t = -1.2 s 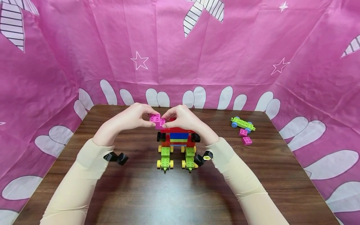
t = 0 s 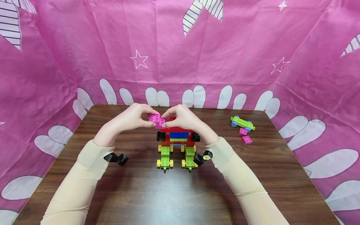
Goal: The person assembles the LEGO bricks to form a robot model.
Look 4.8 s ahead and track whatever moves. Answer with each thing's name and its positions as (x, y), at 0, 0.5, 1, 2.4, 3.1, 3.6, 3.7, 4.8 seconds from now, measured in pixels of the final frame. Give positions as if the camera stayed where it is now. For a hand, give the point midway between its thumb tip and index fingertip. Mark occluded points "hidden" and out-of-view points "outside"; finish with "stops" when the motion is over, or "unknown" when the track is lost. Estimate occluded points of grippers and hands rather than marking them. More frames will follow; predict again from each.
left hand: (159, 121) (159, 121) (159, 120) (159, 116) (179, 114) (195, 115) (196, 115) (202, 122)
right hand: (165, 122) (165, 122) (164, 122) (166, 115) (192, 105) (218, 108) (223, 109) (248, 130)

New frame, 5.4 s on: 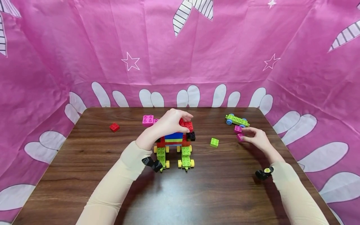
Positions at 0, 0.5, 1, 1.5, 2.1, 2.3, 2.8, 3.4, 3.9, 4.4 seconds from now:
pink square brick: (241, 137) (241, 137) (242, 138) (241, 138) (234, 130) (229, 126) (213, 122) (200, 120) (196, 121) (195, 120)
right hand: (247, 134) (246, 136) (246, 137) (245, 138) (238, 132) (233, 128) (215, 123) (202, 122) (198, 123) (197, 122)

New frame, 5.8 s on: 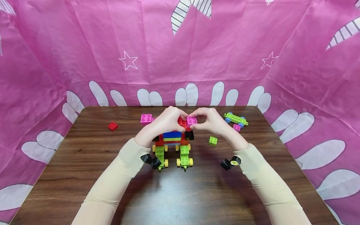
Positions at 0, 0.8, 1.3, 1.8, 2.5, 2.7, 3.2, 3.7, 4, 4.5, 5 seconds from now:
right hand: (193, 122) (192, 123) (192, 123) (192, 123) (193, 123) (193, 122) (202, 116) (224, 112) (234, 116) (241, 123) (241, 127)

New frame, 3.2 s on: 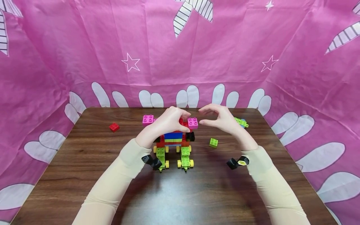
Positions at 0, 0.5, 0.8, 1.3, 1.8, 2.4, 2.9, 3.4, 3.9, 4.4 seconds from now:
pink square brick: (237, 129) (237, 129) (237, 129) (237, 129) (237, 130) (237, 129) (237, 131) (236, 132) (236, 132) (230, 126)
right hand: (203, 117) (224, 114) (234, 118) (241, 125) (241, 129) (241, 129) (242, 130) (240, 131) (239, 132) (233, 126)

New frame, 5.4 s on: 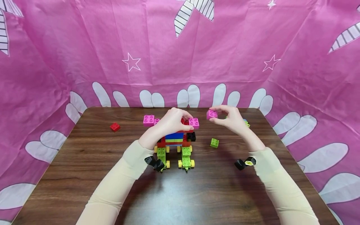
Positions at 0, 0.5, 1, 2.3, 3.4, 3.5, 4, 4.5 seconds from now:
pink square brick: (212, 114) (204, 116) (201, 117) stops
left hand: (197, 124) (197, 124) (197, 124) (197, 124) (197, 124) (197, 124) (197, 122) (190, 112)
right hand: (214, 115) (205, 116) (202, 119) stops

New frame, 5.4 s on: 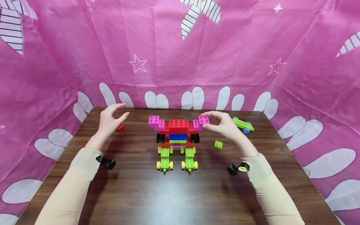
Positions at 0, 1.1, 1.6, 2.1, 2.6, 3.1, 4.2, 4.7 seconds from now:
red square brick: (121, 128) (121, 128) (120, 126) (121, 125) (128, 118) (143, 107) (172, 108) (176, 110)
left hand: (129, 109) (122, 126) (121, 127) (122, 127) (129, 119) (145, 107) (176, 109) (179, 111)
right hand: (205, 121) (206, 121) (206, 121) (206, 121) (204, 120) (199, 116) (180, 107) (181, 111)

